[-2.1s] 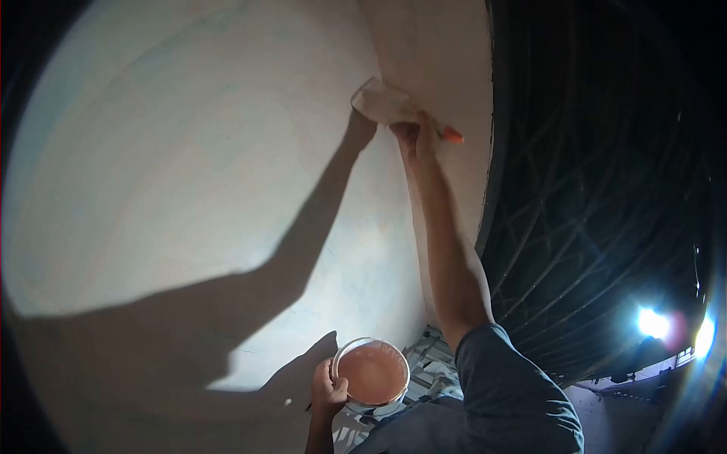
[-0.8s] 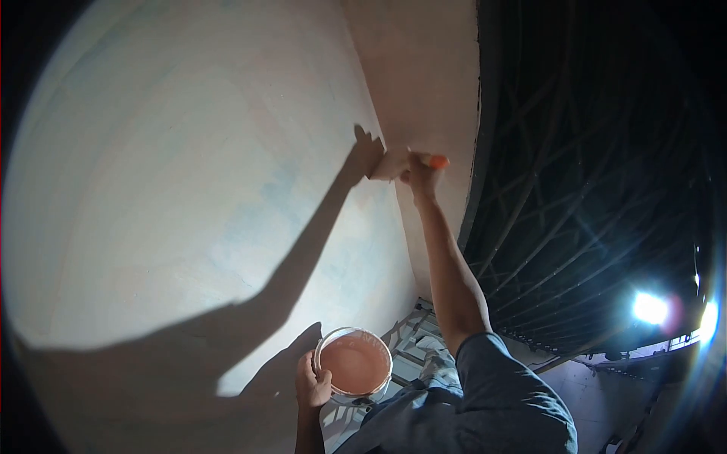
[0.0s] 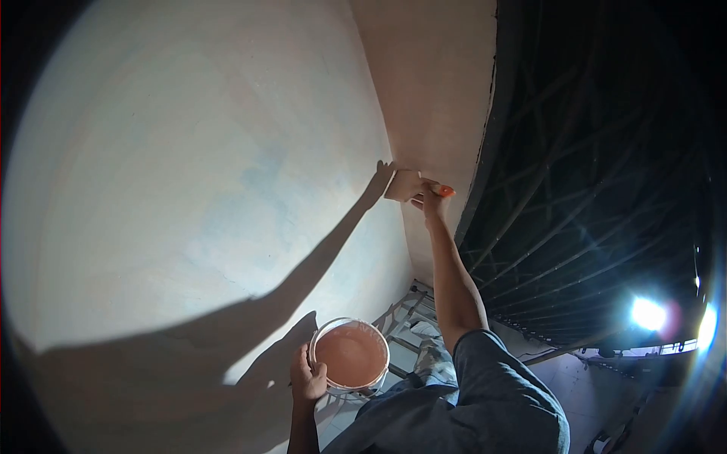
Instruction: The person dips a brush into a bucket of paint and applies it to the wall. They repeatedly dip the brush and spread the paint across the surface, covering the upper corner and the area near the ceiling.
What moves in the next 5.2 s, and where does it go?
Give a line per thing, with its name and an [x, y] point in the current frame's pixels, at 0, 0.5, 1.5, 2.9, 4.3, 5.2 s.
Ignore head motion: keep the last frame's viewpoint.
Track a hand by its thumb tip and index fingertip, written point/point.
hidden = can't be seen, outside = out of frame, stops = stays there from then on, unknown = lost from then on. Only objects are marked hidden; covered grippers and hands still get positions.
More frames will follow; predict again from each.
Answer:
wide paintbrush with orange-tipped handle: [413, 186] [388, 28] [399, 291] [356, 343] [379, 328] [270, 136]
right hand: [422, 181]/[422, 180] [412, 19]/[401, 16] [417, 289]/[418, 282] [351, 344]/[356, 339] [399, 324]/[394, 316] [299, 143]/[300, 128]

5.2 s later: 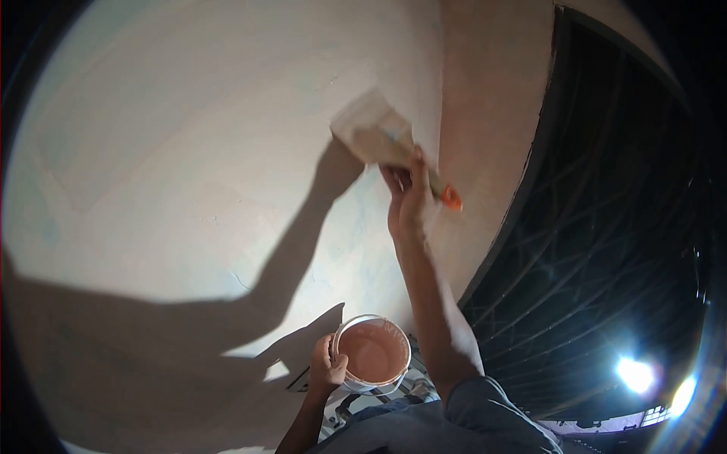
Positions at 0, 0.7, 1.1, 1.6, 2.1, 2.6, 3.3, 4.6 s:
wide paintbrush with orange-tipped handle: [393, 145] [429, 96] [415, 174] [429, 177] [433, 195] [437, 197] [435, 242] [435, 254]
right hand: [418, 157]/[411, 149] [448, 87]/[443, 85] [435, 174]/[428, 168] [437, 165]/[441, 167] [447, 194]/[438, 186] [445, 190]/[441, 191] [447, 241]/[441, 238] [445, 247]/[442, 246]

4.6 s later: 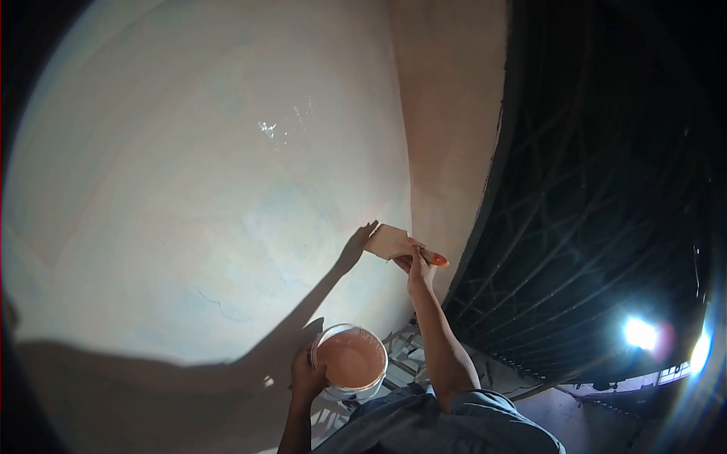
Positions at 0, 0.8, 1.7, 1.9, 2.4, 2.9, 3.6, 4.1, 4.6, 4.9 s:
wide paintbrush with orange-tipped handle: [402, 246] [410, 222] [405, 158] [412, 241] [358, 135] [372, 134] [378, 75] [402, 242] [398, 148] [383, 48]
small white bucket of pink paint: [350, 361] [351, 360] [351, 360] [351, 361] [350, 362] [350, 361] [351, 359] [351, 356] [360, 360] [347, 344]
left hand: [320, 365]/[316, 347] [320, 366]/[318, 348] [318, 369]/[316, 350] [325, 366]/[316, 351] [322, 366]/[318, 349] [321, 368]/[317, 350] [321, 367]/[319, 349] [322, 363]/[319, 346] [336, 369]/[329, 353] [326, 357]/[314, 342]
right hand: [411, 238]/[410, 236] [422, 218]/[416, 213] [422, 159]/[412, 153] [420, 237]/[418, 235] [370, 121]/[364, 121] [395, 131]/[384, 120] [399, 63]/[387, 58] [414, 238]/[410, 233] [410, 145]/[407, 140] [413, 43]/[396, 37]

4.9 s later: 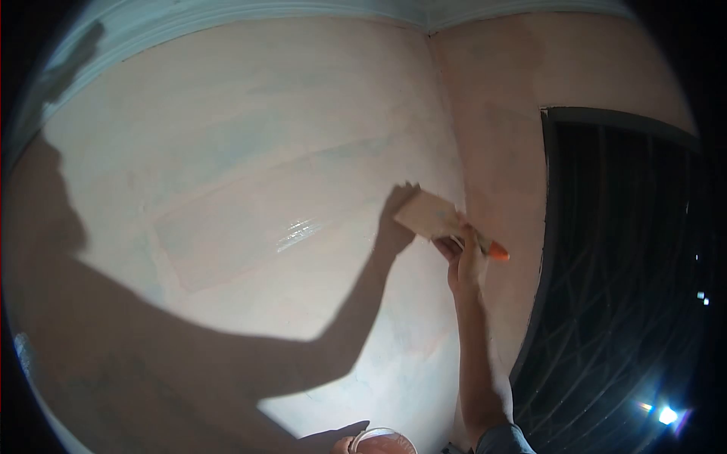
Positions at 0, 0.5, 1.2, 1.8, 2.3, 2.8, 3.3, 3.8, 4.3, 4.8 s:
wide paintbrush with orange-tipped handle: [446, 224] [448, 386] [437, 378] [403, 424] [403, 424] [405, 425] [407, 421] [407, 427] [427, 420] [433, 420]
small white bucket of pink paint: [383, 445] [385, 442] [396, 430] [396, 429] [397, 430] [398, 430] [398, 431] [402, 432] [402, 434] [396, 434]
left hand: [361, 451]/[354, 437] [359, 442]/[359, 431] [372, 429]/[364, 414] [378, 430]/[376, 416] [379, 429]/[377, 416] [378, 430]/[377, 414] [379, 430]/[377, 416] [384, 431]/[380, 417] [379, 433]/[377, 421] [372, 438]/[369, 426]
right hand: [465, 221]/[456, 213] [460, 381]/[459, 379] [445, 373]/[445, 372] [395, 424]/[400, 423] [395, 424]/[401, 421] [397, 422]/[403, 422] [403, 416]/[410, 416] [406, 423]/[411, 423] [429, 416]/[431, 416] [440, 419]/[441, 416]

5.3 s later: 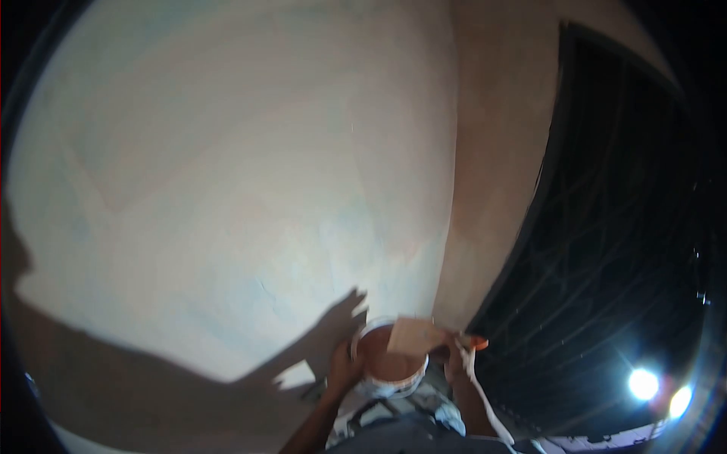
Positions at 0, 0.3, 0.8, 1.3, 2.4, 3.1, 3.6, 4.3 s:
wide paintbrush with orange-tipped handle: [429, 337] [430, 336] [451, 170] outside outside [459, 18] outside [476, 114]
left hand: [363, 352]/[357, 341] [360, 358]/[353, 342] [356, 364]/[352, 349] [351, 363]/[342, 349] [360, 360]/[356, 345] [362, 357]/[358, 340] [360, 353]/[357, 337] [359, 351]/[358, 334]
right hand: [447, 335]/[449, 330] [448, 333]/[442, 330] [484, 180]/[468, 167] outside outside [471, 14]/[470, 15] outside [488, 111]/[486, 108]

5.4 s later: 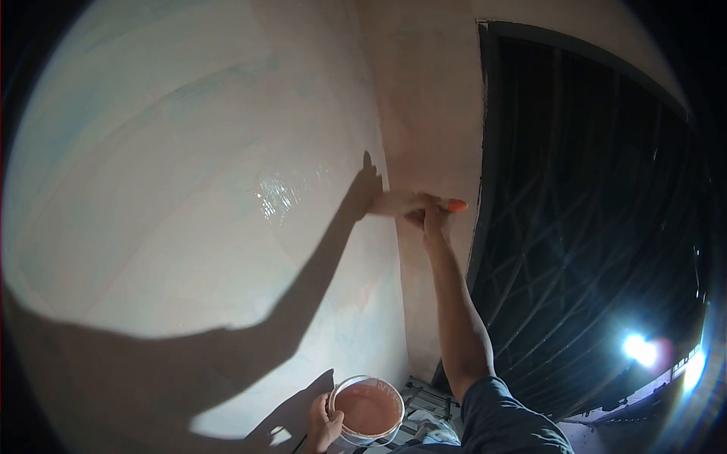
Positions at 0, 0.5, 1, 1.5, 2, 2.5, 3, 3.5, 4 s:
wide paintbrush with orange-tipped handle: [411, 203] outside [394, 91] [395, 180] [388, 140] [414, 289] [407, 77] outside outside
small white bucket of pink paint: [367, 410] [367, 411] [368, 410] [369, 406] [370, 406] [370, 404] [363, 390] [358, 378] [357, 387]
left hand: [336, 412]/[331, 396] [337, 414]/[331, 398] [340, 413]/[333, 397] [342, 409]/[336, 395] [341, 410]/[336, 395] [341, 412]/[335, 397] [339, 400]/[327, 387] [334, 392]/[321, 380] [337, 403]/[323, 389]
right hand: [421, 190]/[419, 188] outside [408, 88]/[405, 86] [402, 170]/[403, 170] [404, 136]/[398, 133] [420, 286]/[421, 283] [430, 73]/[422, 70] outside outside

